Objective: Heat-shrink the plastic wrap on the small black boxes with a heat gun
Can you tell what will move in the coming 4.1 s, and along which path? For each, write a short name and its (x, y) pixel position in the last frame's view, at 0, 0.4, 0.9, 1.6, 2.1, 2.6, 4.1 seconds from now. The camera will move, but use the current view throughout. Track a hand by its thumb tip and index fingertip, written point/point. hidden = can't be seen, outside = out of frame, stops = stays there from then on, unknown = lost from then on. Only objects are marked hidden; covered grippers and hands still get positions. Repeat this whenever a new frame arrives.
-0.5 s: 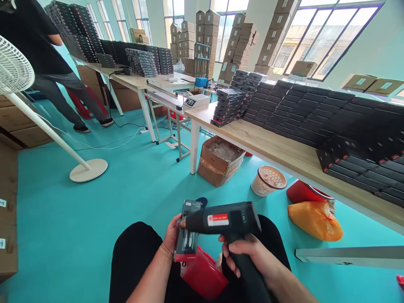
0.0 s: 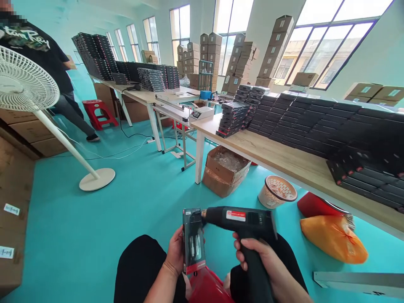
black heat gun: (245, 224) (241, 223) (232, 216) (229, 214) (236, 233) (239, 217) (238, 250)
small black box in plastic wrap: (194, 240) (197, 244) (195, 242) (197, 243) (193, 241) (194, 239) (179, 229)
left hand: (187, 226)/(197, 226) (191, 228)/(202, 231) (190, 228)/(198, 230) (190, 228)/(199, 230) (188, 227)/(199, 226) (185, 226)/(198, 225) (174, 220)/(183, 216)
right hand: (241, 244)/(234, 240) (238, 241)/(231, 239) (227, 245)/(222, 239) (230, 251)/(229, 253) (243, 259)/(238, 251) (241, 249)/(237, 242) (241, 283)/(240, 284)

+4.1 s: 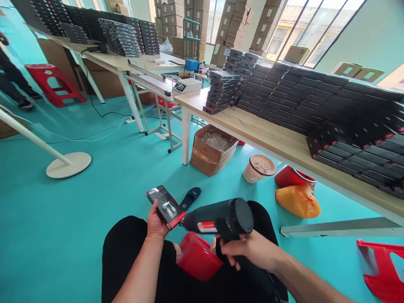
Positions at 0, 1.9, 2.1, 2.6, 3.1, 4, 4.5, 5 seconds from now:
black heat gun: (222, 221) (209, 222) (227, 211) (241, 226) (238, 227) (217, 200) (233, 225) (234, 231)
small black box in plastic wrap: (166, 207) (159, 210) (166, 208) (170, 208) (176, 210) (180, 217) (175, 211) (168, 215)
left hand: (160, 199)/(169, 194) (160, 203)/(166, 200) (162, 206)/(165, 198) (165, 209)/(166, 202) (171, 209)/(172, 206) (175, 211)/(178, 208) (169, 209)/(171, 203) (161, 201)/(171, 199)
right hand: (224, 247)/(223, 248) (208, 247)/(213, 259) (222, 233)/(215, 230) (246, 248)/(235, 243) (239, 250)/(230, 247) (222, 228)/(218, 222) (233, 257)/(228, 255) (240, 261)/(235, 263)

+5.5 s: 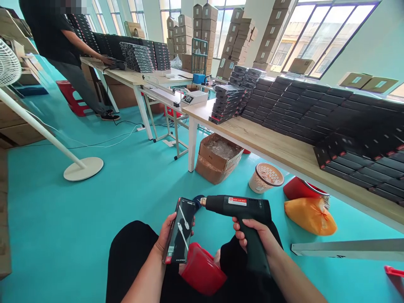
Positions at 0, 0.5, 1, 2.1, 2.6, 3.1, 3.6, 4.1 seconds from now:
black heat gun: (243, 209) (218, 209) (227, 202) (227, 242) (255, 217) (252, 208) (228, 210) (226, 211)
small black box in plastic wrap: (181, 231) (178, 230) (180, 227) (174, 221) (195, 216) (194, 216) (189, 219) (183, 217)
left hand: (179, 212)/(190, 212) (179, 211)/(188, 214) (176, 209)/(188, 212) (167, 209)/(171, 212) (191, 223)/(195, 215) (192, 225)/(193, 211) (190, 227)/(191, 217) (188, 223)/(187, 214)
right hand: (241, 220)/(234, 219) (221, 235)/(217, 229) (224, 227)/(221, 223) (230, 272)/(228, 275) (260, 236)/(250, 234) (255, 224)/(248, 224) (231, 238)/(227, 231) (229, 236)/(226, 231)

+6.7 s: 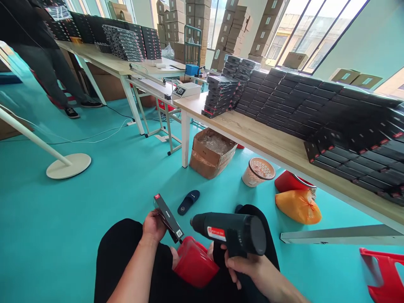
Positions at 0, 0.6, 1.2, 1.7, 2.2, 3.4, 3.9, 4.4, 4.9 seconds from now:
black heat gun: (231, 232) (202, 216) (223, 231) (221, 223) (237, 223) (209, 202) (220, 209) (222, 207) (228, 205)
small black box in plastic wrap: (169, 218) (170, 224) (169, 218) (169, 217) (168, 216) (175, 227) (177, 214) (178, 213) (182, 212)
left hand: (160, 210)/(161, 207) (169, 209)/(176, 205) (163, 204)/(173, 202) unknown
right hand: (231, 264)/(226, 264) (213, 243)/(210, 239) (232, 257)/(224, 251) (213, 250)/(211, 254) (238, 243)/(230, 240) (211, 230)/(208, 225) (222, 231)/(219, 225) (218, 232)/(216, 226) (225, 230)/(222, 226)

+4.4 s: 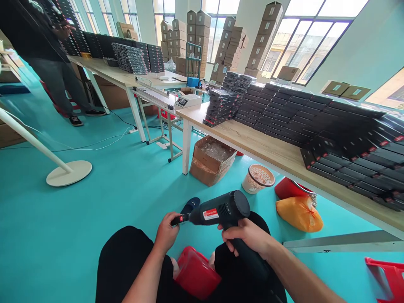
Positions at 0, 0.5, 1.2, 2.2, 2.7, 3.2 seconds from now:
black heat gun: (223, 211) (229, 209) (216, 222) (235, 222) (227, 237) (215, 231)
small black box in plastic wrap: (179, 219) (183, 218) (173, 229) (171, 229) (167, 224) (166, 224)
left hand: (178, 225)/(178, 216) (181, 222)/(179, 214) (170, 219)/(171, 216) (161, 212)/(172, 211) (154, 218)/(160, 214) (151, 218)/(155, 217)
right hand: (220, 236)/(218, 230) (227, 234)/(224, 230) (219, 249)/(215, 244) (235, 248)/(229, 246) (224, 264)/(221, 268) (210, 262)/(215, 275)

